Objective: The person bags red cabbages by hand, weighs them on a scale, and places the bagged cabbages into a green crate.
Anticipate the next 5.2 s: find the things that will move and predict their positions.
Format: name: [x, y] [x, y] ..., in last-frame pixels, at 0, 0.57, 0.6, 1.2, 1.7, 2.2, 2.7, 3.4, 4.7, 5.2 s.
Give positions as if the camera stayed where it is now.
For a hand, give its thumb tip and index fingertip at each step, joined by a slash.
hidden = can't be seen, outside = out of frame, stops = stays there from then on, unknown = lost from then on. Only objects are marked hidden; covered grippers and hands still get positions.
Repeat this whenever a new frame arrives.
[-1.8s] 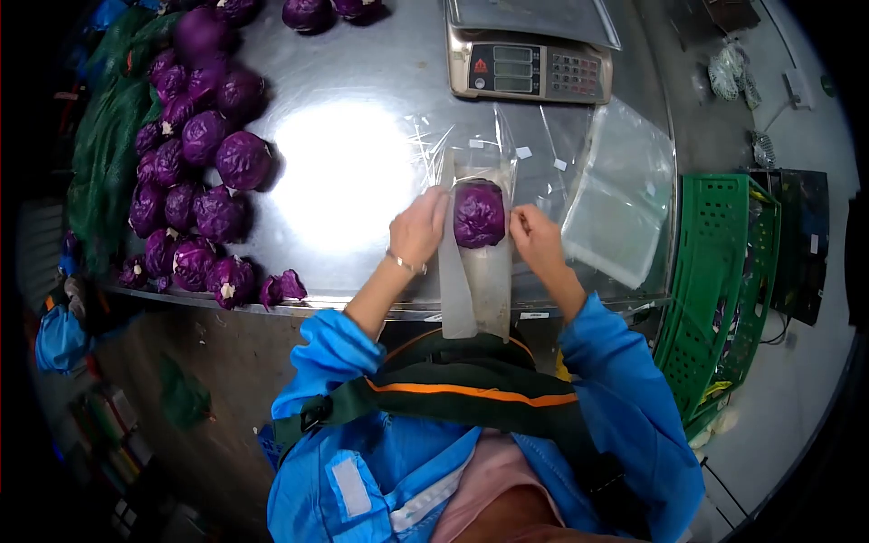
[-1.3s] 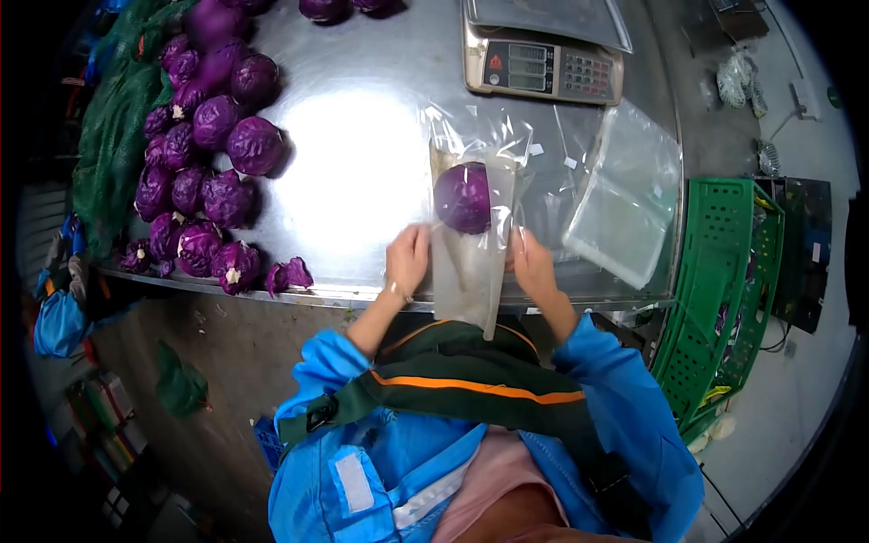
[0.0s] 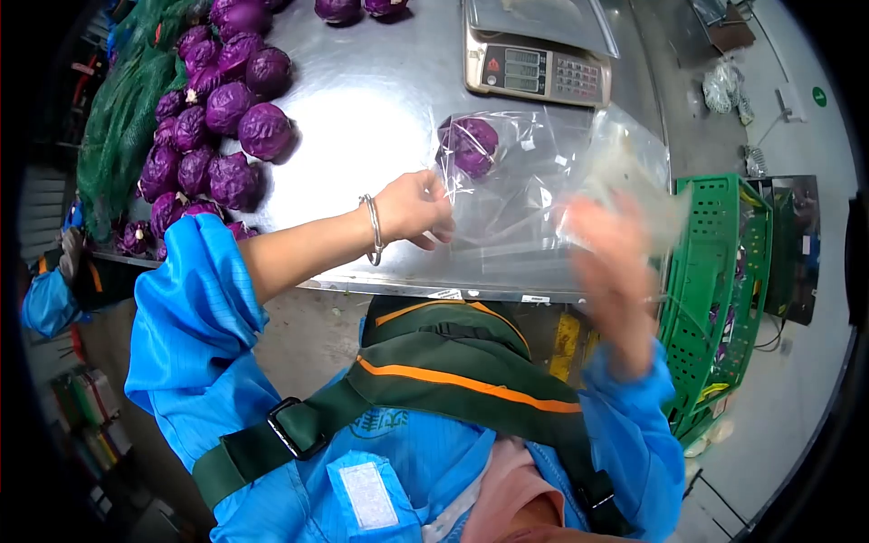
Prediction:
red cabbage: [470, 145] [453, 143] [452, 143] [439, 107] [435, 115] [419, 135] [377, 211] [416, 264] [733, 258] hidden
clear plastic bag: [505, 181] [482, 180] [484, 180] [430, 81] [423, 85] [414, 118] [395, 181] [415, 262] [738, 256] hidden
thin plastic backing strip: hidden [657, 265] [691, 279] [494, 219] [494, 219] [494, 219] [494, 219] [494, 219] hidden hidden
left hand: [452, 211]/[444, 205] [423, 209]/[423, 223] [421, 208]/[421, 223] [397, 122]/[385, 113] [394, 75]/[379, 78] [393, 134]/[400, 135] [289, 204]/[303, 204] [374, 256]/[369, 260] [741, 258]/[750, 298] [609, 139]/[603, 138]
right hand: [572, 260]/[570, 221] [626, 344]/[620, 339] [687, 354]/[677, 349] [417, 66]/[440, 18] [409, 39]/[414, 31] [444, 86]/[442, 34] [495, 100]/[487, 108] [456, 270]/[462, 273] [759, 277]/[743, 265] [750, 232]/[751, 229]

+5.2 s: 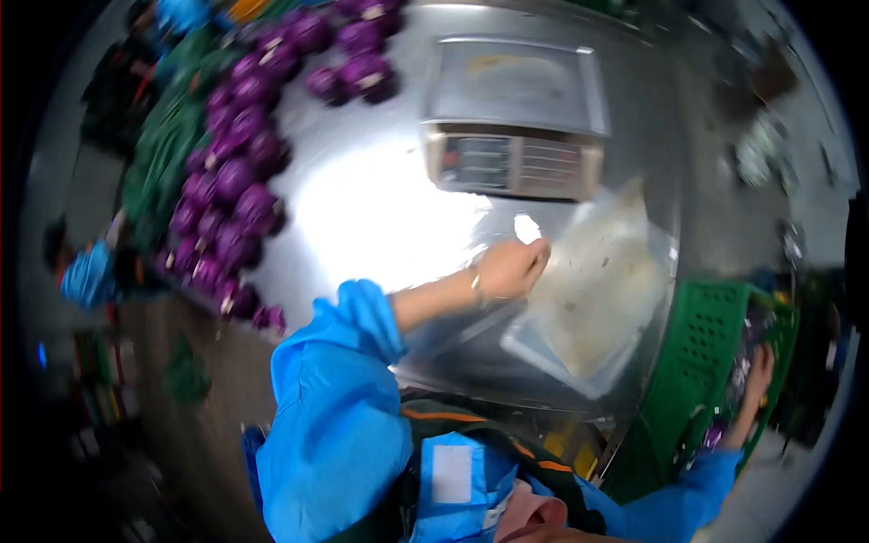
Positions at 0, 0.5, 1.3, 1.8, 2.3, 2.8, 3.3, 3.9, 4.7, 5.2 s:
stained translucent plastic sheet: [595, 281] [467, 304] [461, 311] [461, 311] [459, 306] [456, 295] [453, 310] [523, 359] [446, 393] [428, 320]
red cabbage: [258, 209] [256, 208] [366, 199] [533, 84] [477, 62] [463, 104] [436, 317] [501, 388] [433, 420] [422, 322]
red cabbage: [238, 246] [238, 246] [238, 246] [251, 229] [296, 182] stops
clear plastic bag: hidden hidden hidden [369, 270] [369, 270] [369, 270] [369, 270] [446, 294] [447, 300] [411, 260]
left hand: [542, 260]/[539, 257] [261, 230]/[239, 193] [275, 233]/[267, 165] [248, 243]/[241, 205] [395, 331]/[388, 302] [388, 311]/[393, 270] [405, 303]/[407, 283] [409, 331]/[423, 310] [396, 313]/[402, 309] [390, 283]/[370, 265]
right hand: [759, 351]/[763, 344] [405, 344]/[406, 328] [379, 174]/[356, 171] [542, 53]/[578, 72] [505, 50]/[580, 53] [457, 117]/[484, 78] [461, 303]/[494, 298] [523, 375]/[507, 354] [428, 405]/[446, 367] [441, 290]/[474, 266]

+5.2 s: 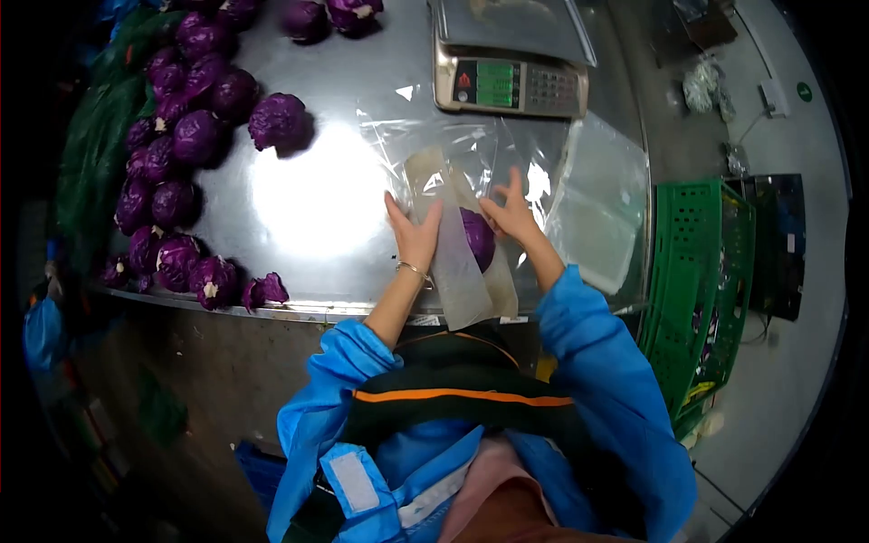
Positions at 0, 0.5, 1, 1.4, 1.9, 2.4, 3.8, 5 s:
stained translucent plastic sheet: [459, 244] [444, 234] [444, 236] [459, 226] [463, 244] [578, 185] [553, 223] [553, 223]
red cabbage: [468, 240] [446, 215] [443, 224] [447, 189] [437, 182] [417, 174] [389, 196] [398, 282]
clear plastic bag: [448, 176] [427, 160] [434, 183] [446, 201] [450, 215] [433, 223] [401, 240] [402, 282]
left hand: [429, 204]/[396, 192] [411, 198]/[394, 200] [403, 249]/[395, 238] [395, 230]/[398, 212] [407, 224]/[412, 219] [412, 200]/[412, 194] [335, 292]/[344, 312] [370, 291]/[383, 256]
right hand: [486, 202]/[509, 177] [470, 187]/[475, 171] [477, 226]/[471, 221] [514, 244]/[508, 253] [546, 272]/[520, 274] [718, 323]/[722, 308] [631, 370]/[629, 371] [417, 292]/[418, 250]

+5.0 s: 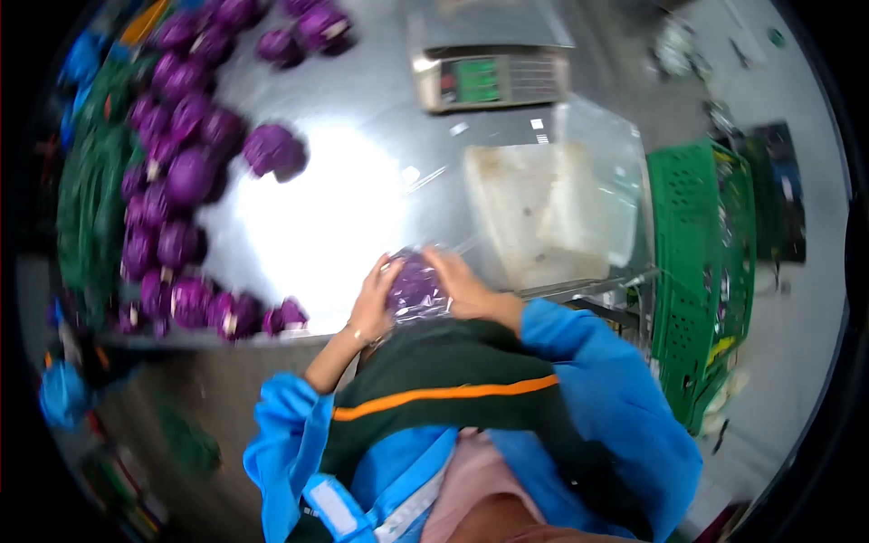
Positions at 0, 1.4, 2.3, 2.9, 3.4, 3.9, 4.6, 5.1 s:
stained translucent plastic sheet: [535, 214] [535, 214] [563, 187] [418, 225] [418, 225] [418, 225] [431, 225] [609, 285]
red cabbage: [273, 151] [273, 143] outside [457, 13] [455, 11] [435, 168] [436, 201] [618, 290]
red cabbage: [278, 48] [278, 48] [278, 48] [279, 43] [302, 160] outside [443, 12] [443, 12]
clear plastic bag: hidden hidden hidden [503, 177] [503, 177] [503, 177] [503, 177] [485, 192]
left hand: [388, 299]/[396, 263] [309, 137]/[245, 149] [477, 13]/outside [300, 46]/[274, 24] [280, 150]/[294, 138] [451, 11]/outside [423, 228]/[400, 203] [481, 226]/[488, 203]
right hand: [434, 293]/[429, 252] [730, 179]/[734, 174] [627, 212]/[628, 204] [537, 110]/[551, 95] outside [438, 181]/[430, 109] [430, 191]/[454, 179] [609, 266]/[596, 249]

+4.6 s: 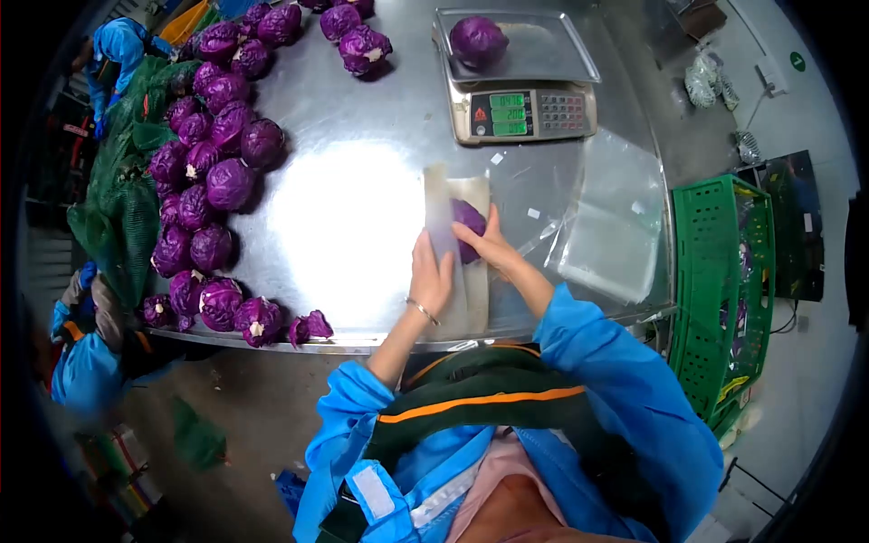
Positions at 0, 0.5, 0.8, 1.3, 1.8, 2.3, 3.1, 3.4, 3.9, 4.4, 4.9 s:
stained translucent plastic sheet: [458, 254] [622, 323] [564, 337] [508, 283] [507, 284] [483, 262] [579, 212] [649, 205] [541, 220] stops
red cabbage: [464, 231] [633, 326] [579, 351] [506, 245] [507, 248] [474, 221] [441, 225] [443, 239] [439, 245] [439, 247] [447, 236]
clear plastic bag: [523, 217] [512, 224] [517, 238] [502, 214] [500, 223] [483, 247] [466, 253] [475, 286] [442, 308] [433, 316] [461, 290]
left hand: [450, 257]/[429, 232] [506, 257]/[514, 235] [503, 270]/[510, 263] [471, 237]/[462, 235] [476, 285]/[472, 282] [434, 258]/[432, 258] [426, 279]/[417, 266] [430, 330]/[429, 335] [406, 337]/[414, 344] [406, 341]/[412, 348] [397, 334]/[392, 297]
right hand: [459, 222]/[482, 211] [625, 302]/[614, 286] [610, 319]/[580, 306] [548, 236]/[557, 219] [542, 264]/[537, 265] [542, 252]/[544, 268] [698, 305]/[702, 290] [713, 332]/[729, 285] [471, 439]/[473, 432] [434, 400]/[438, 396] [568, 357]/[557, 345]

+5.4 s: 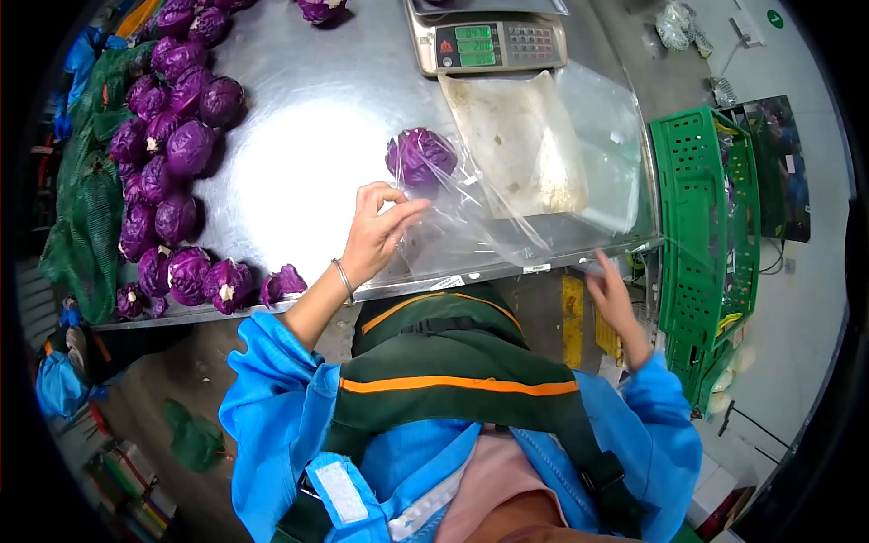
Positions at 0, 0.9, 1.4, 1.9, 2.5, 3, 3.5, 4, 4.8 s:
red cabbage: [421, 159] [402, 243] [407, 249] [675, 206] [743, 216] [719, 197] hidden hidden hidden
red cabbage: outside outside outside outside outside outside outside [488, 139] [468, 188]
red cabbage: [230, 284] [230, 284] [230, 284] [230, 284] [230, 284] [230, 284] [230, 284] [230, 284] [279, 199]
clear plastic bag: [455, 204] [404, 236] [410, 250] [684, 212] [742, 213] [719, 197] hidden hidden hidden
left hand: [414, 220]/[425, 205] [358, 249]/[357, 259] [382, 258]/[375, 223] [460, 247]/[457, 212] [441, 137]/[423, 134] [493, 176]/[495, 142] outside [498, 176]/[508, 120] [288, 223]/[232, 187]
right hand: [589, 289]/[596, 256] [428, 189]/[440, 192] [392, 197]/[395, 200] [711, 205]/[698, 173] [758, 230]/[748, 219] [720, 207]/[726, 209] [685, 139]/[694, 122] [529, 148]/[520, 138] [473, 187]/[492, 146]

